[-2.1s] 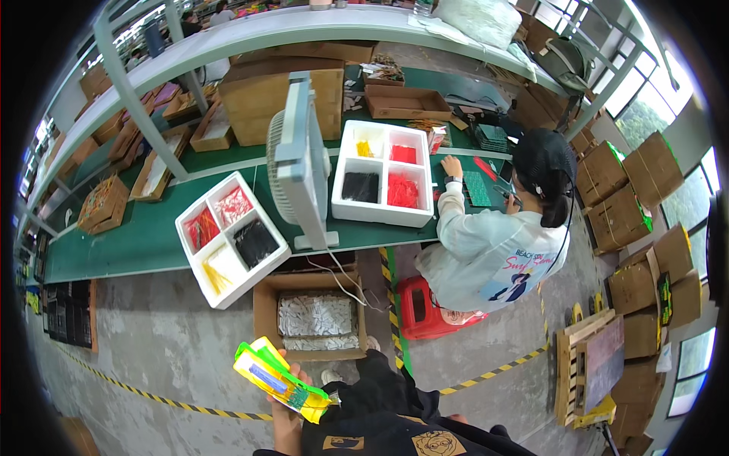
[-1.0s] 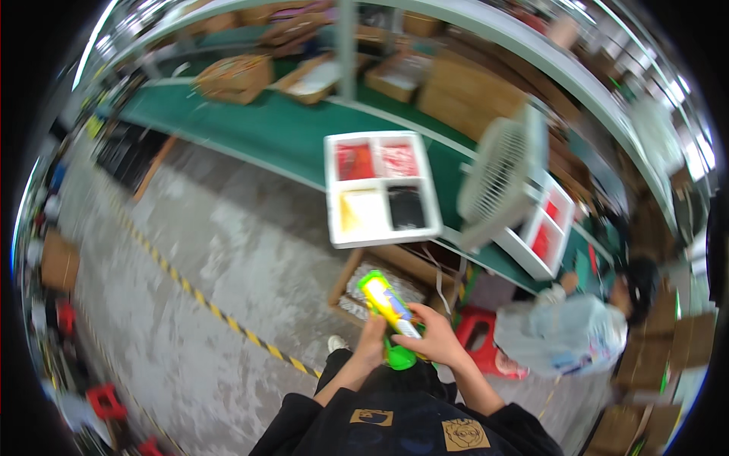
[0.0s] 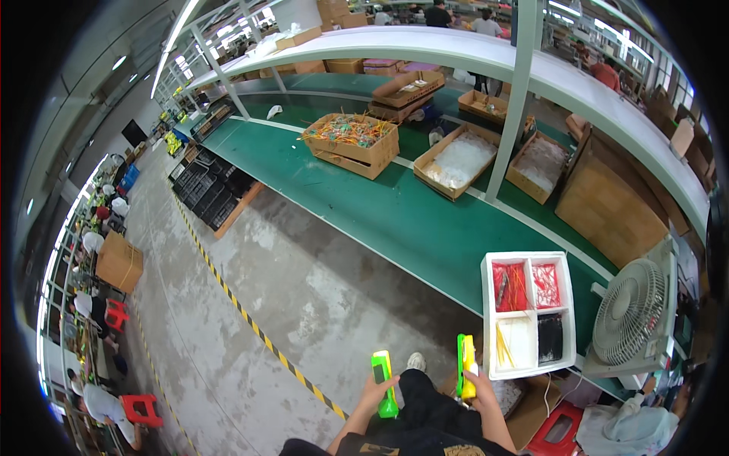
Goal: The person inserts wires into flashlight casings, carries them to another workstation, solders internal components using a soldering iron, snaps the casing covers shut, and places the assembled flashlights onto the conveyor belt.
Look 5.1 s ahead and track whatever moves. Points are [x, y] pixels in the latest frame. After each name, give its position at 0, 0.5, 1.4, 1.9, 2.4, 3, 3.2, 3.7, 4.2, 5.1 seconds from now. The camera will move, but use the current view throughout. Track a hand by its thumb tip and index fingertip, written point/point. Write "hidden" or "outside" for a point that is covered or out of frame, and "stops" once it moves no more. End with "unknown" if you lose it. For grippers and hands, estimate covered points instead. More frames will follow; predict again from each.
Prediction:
yellow flashlight body: [469, 365] [451, 273] [456, 251] [453, 248] [444, 250] [437, 250] stops
green flashlight cover: [460, 365] [445, 273] [451, 250] [460, 253] [456, 258] stops
yellow flashlight body: [383, 357] [400, 256] hidden hidden hidden hidden hidden hidden hidden hidden
green flashlight cover: [384, 384] [389, 276] [411, 234] stops
left hand: [397, 375]/[390, 374] [394, 285]/[385, 268] [446, 272]/[444, 264] [456, 281]/[446, 269] [447, 279]/[440, 270] [433, 283]/[432, 268] [425, 285]/[425, 270] [425, 284]/[427, 275] [420, 283]/[423, 273] [414, 280]/[410, 276]
right hand: [465, 371]/[464, 369] [440, 286]/[451, 288] [448, 289]/[461, 286] [448, 292]/[459, 290] [452, 293]/[460, 289] [462, 301]/[464, 300] [459, 302]/[466, 298] [428, 346]/[430, 351] [487, 319]/[487, 324] [538, 303]/[539, 302]

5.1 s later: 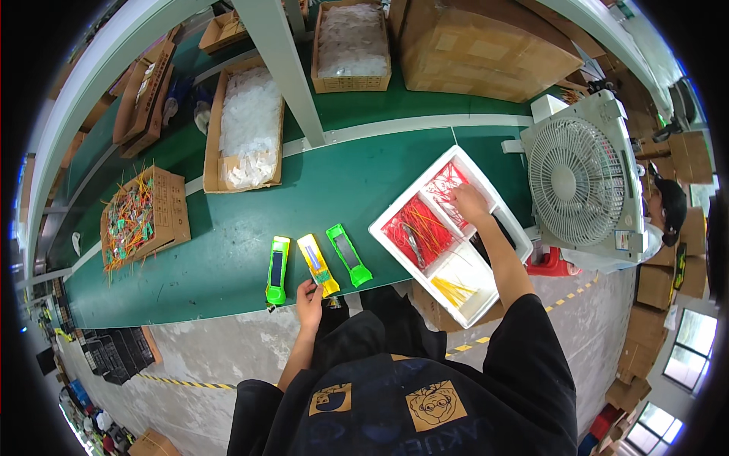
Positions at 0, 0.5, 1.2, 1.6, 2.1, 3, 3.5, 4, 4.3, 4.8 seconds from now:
green flashlight cover: [277, 270] [277, 270] [282, 262] [268, 265] [269, 267] [259, 271] stops
left hand: [319, 286]/[311, 281] [319, 284]/[312, 280] [292, 274]/[274, 263] [268, 268]/[268, 265] [264, 267]/[267, 266] [349, 286]/[357, 283] [357, 276]/[364, 276] [350, 274]/[355, 275] [346, 272]/[349, 273] [343, 268]/[347, 269]
right hand: [454, 202]/[454, 199] [469, 194]/[469, 194] [470, 196]/[474, 196] [477, 200]/[480, 199] [468, 219]/[472, 212] [356, 293]/[362, 266] [389, 291]/[386, 275] [461, 201]/[462, 195] [454, 194]/[457, 192] [464, 192]/[462, 190]

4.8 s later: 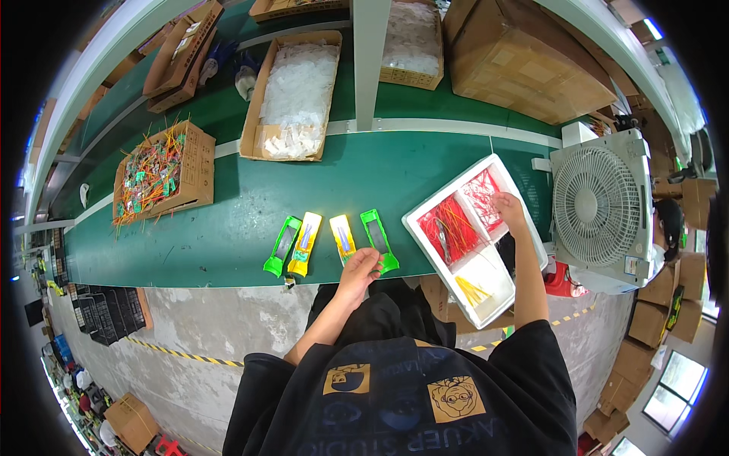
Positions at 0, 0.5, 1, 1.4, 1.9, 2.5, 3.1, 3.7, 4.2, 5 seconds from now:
yellow flashlight body: [344, 238] [344, 238] [344, 238] [344, 238] [344, 238] [339, 237] [354, 226] [348, 271] [420, 343] [503, 430]
green flashlight cover: [378, 239] [378, 239] [378, 239] [377, 239] [382, 242] [354, 235] [349, 231] [360, 269] [423, 340] [498, 431]
yellow flashlight body: [304, 243] [304, 243] [304, 243] [304, 243] [304, 243] [320, 229] [318, 228] [332, 263] [413, 343] [510, 430]
green flashlight cover: [284, 245] [284, 245] [284, 245] [284, 245] [293, 238] [311, 238] [306, 230] [318, 263] [401, 336] [513, 423]
left hand: [375, 253]/[378, 254] [386, 269]/[390, 266] [371, 276]/[380, 274] [312, 256]/[316, 255] [301, 256]/[299, 255] [328, 267]/[328, 264] [329, 251]/[327, 251] [338, 286]/[337, 282] [397, 353]/[398, 348] [496, 425]/[496, 422]
right hand: [494, 199]/[492, 197] [413, 261]/[414, 247] [378, 279]/[382, 267] [387, 269]/[392, 258] [382, 252]/[393, 244] [359, 255]/[370, 237] [351, 251]/[371, 225] [347, 278]/[363, 271] [405, 340]/[414, 337] [495, 421]/[493, 421]

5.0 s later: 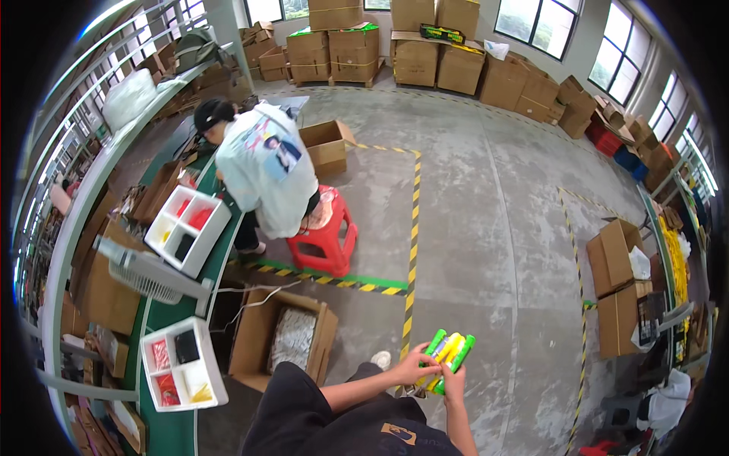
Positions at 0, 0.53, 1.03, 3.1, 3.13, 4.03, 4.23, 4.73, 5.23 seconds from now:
yellow flashlight body: [450, 359] [535, 270] [567, 205] [634, 175] [635, 175] [664, 205] [668, 213] [678, 233] [685, 260]
green flashlight cover: [458, 360] [537, 278] [566, 215] [633, 180] [634, 180] [663, 208] [667, 216] [676, 235] [683, 262]
yellow flashlight body: [444, 353] [531, 260] [560, 201] [632, 169] [633, 170] [663, 204] [668, 210] [678, 233] [687, 258]
green flashlight cover: [433, 348] [527, 252] [558, 195] [631, 167] [632, 167] [663, 203] [668, 209] [678, 233] [688, 259]
left hand: [435, 370]/[435, 366] [524, 273]/[522, 274] [553, 207]/[552, 209] [629, 170]/[628, 172] [630, 170]/[629, 172] [660, 203]/[660, 204] [665, 210]/[665, 210] [676, 231]/[675, 232] [685, 256]/[684, 257]
right hand: [439, 363]/[448, 359] [529, 273]/[529, 277] [560, 208]/[560, 216] [631, 175]/[630, 179] [632, 175]/[631, 179] [662, 204]/[662, 208] [666, 211]/[665, 216] [676, 232]/[675, 234] [684, 259]/[682, 262]

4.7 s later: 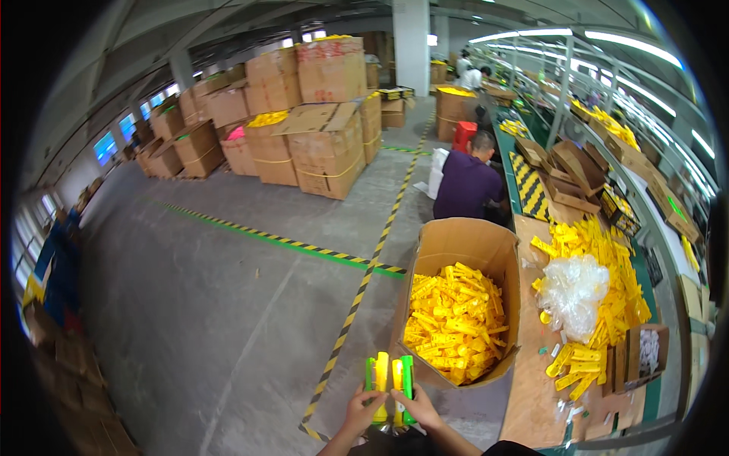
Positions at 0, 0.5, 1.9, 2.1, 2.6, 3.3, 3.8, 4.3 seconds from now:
yellow flashlight body: [398, 382] [370, 276] [411, 151] [421, 147] [433, 142] [445, 135] [443, 131] [461, 130]
green flashlight cover: [408, 382] [378, 277] [414, 153] [423, 148] [435, 143] [446, 136] [443, 131] [461, 131]
yellow flashlight body: [382, 381] [352, 266] [405, 144] [414, 139] [431, 135] [448, 126] [451, 128] [464, 123]
green flashlight cover: [370, 378] [344, 262] [403, 142] [413, 137] [434, 134] [450, 125] [453, 128] [466, 124]
left hand: [385, 397]/[384, 394] [352, 278]/[353, 280] [401, 145]/[402, 148] [410, 140]/[411, 142] [428, 134]/[429, 136] [444, 124]/[444, 127] [446, 126]/[446, 129] [460, 121]/[459, 123]
right hand: [394, 392]/[397, 389] [365, 280]/[372, 283] [408, 149]/[413, 156] [417, 144]/[420, 151] [431, 138]/[433, 145] [446, 132]/[446, 138] [444, 129]/[443, 133] [461, 128]/[461, 133]

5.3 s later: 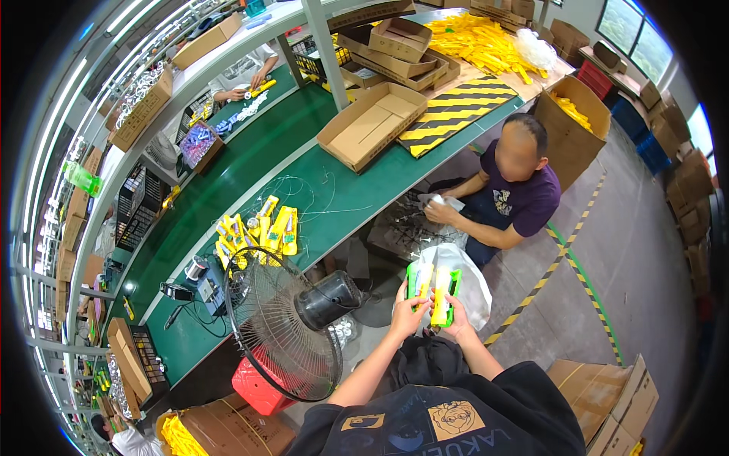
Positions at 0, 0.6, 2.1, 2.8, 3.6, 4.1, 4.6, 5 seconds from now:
yellow flashlight body: [440, 294] [444, 295] [340, 413] [250, 367] [192, 339] [184, 339] [188, 344] [188, 344]
green flashlight cover: [453, 293] [457, 291] [371, 415] [271, 361] [204, 327] [198, 330] [201, 328] [204, 319]
yellow flashlight body: [423, 287] [415, 301] [307, 433] [223, 376] [191, 338] [179, 343] [179, 349] [179, 349]
green flashlight cover: [411, 284] [405, 298] [294, 430] [216, 377] [187, 345] [175, 349] [176, 358] [176, 358]
left hand: [428, 304]/[426, 300] [420, 311]/[419, 310] [318, 452]/[321, 449] [233, 386]/[234, 383] [202, 349]/[203, 349] [188, 350]/[186, 348] [198, 350]/[198, 348] [199, 351]/[200, 349]
right hand: [446, 294]/[434, 290] [448, 294]/[439, 288] [363, 426]/[366, 408] [274, 377]/[275, 358] [210, 338]/[207, 325] [199, 341]/[204, 328] [199, 331]/[203, 329] [201, 321]/[205, 314]

